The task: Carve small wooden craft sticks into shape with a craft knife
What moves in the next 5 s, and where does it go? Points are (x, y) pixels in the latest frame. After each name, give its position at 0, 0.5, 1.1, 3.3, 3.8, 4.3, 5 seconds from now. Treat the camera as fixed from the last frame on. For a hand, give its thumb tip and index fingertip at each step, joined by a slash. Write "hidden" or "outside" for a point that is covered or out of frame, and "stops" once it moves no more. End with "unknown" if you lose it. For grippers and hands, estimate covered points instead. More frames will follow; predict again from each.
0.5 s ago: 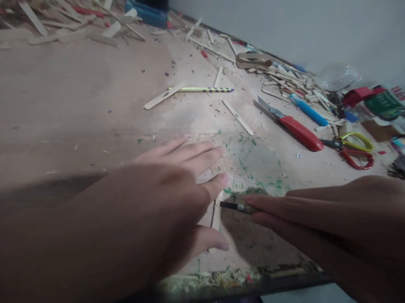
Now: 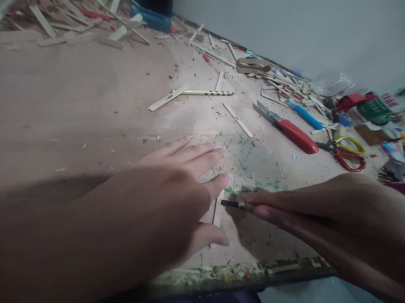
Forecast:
left hand: (232, 237)/(222, 182) (226, 235)/(224, 182) (229, 232)/(228, 180) (228, 233)/(225, 187) (225, 233)/(221, 191) (224, 230)/(217, 193) (226, 236)/(223, 183)

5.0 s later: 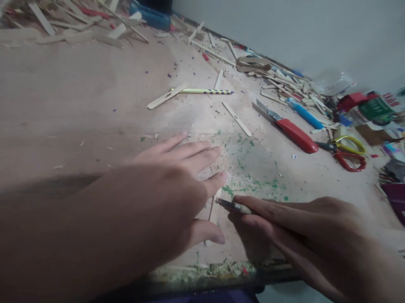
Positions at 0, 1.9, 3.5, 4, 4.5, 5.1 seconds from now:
slim metal craft knife: (242, 209) (241, 207) (251, 213) (248, 212) (249, 211) (242, 210)
flat wooden craft stick: (215, 210) (214, 209) hidden (229, 210) (228, 208) (224, 205)
right hand: (255, 214)/(233, 214) (253, 214)/(229, 207) (251, 228)/(232, 195) (276, 227)/(243, 207) (270, 212)/(239, 208) (259, 214)/(235, 205)

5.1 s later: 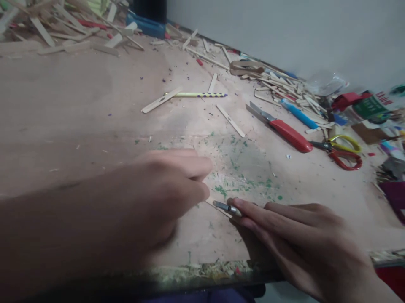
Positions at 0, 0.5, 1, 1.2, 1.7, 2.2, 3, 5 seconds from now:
slim metal craft knife: (234, 210) (232, 203) (229, 210) (228, 207) (226, 207) (226, 204) (227, 205) hidden
flat wooden craft stick: (216, 205) (214, 193) (208, 202) (207, 199) (208, 198) (206, 197) (208, 197) hidden
left hand: (169, 200)/(189, 218) (178, 204)/(179, 226) (203, 226)/(224, 184) (204, 234)/(223, 183) (205, 237)/(221, 186) (203, 237)/(220, 185) (203, 236)/(220, 181) unknown
right hand: (251, 215)/(227, 206) (247, 213)/(227, 198) (243, 215)/(225, 221) (243, 209)/(223, 219) (237, 211)/(216, 205) (234, 211)/(217, 200) (237, 207)/(220, 210) unknown

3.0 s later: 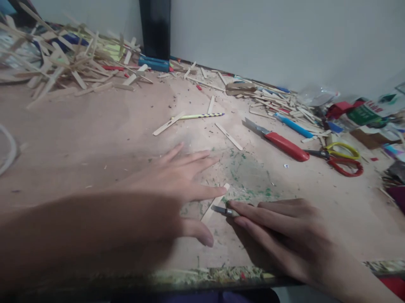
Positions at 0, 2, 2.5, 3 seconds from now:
slim metal craft knife: (231, 213) hidden hidden (239, 107)

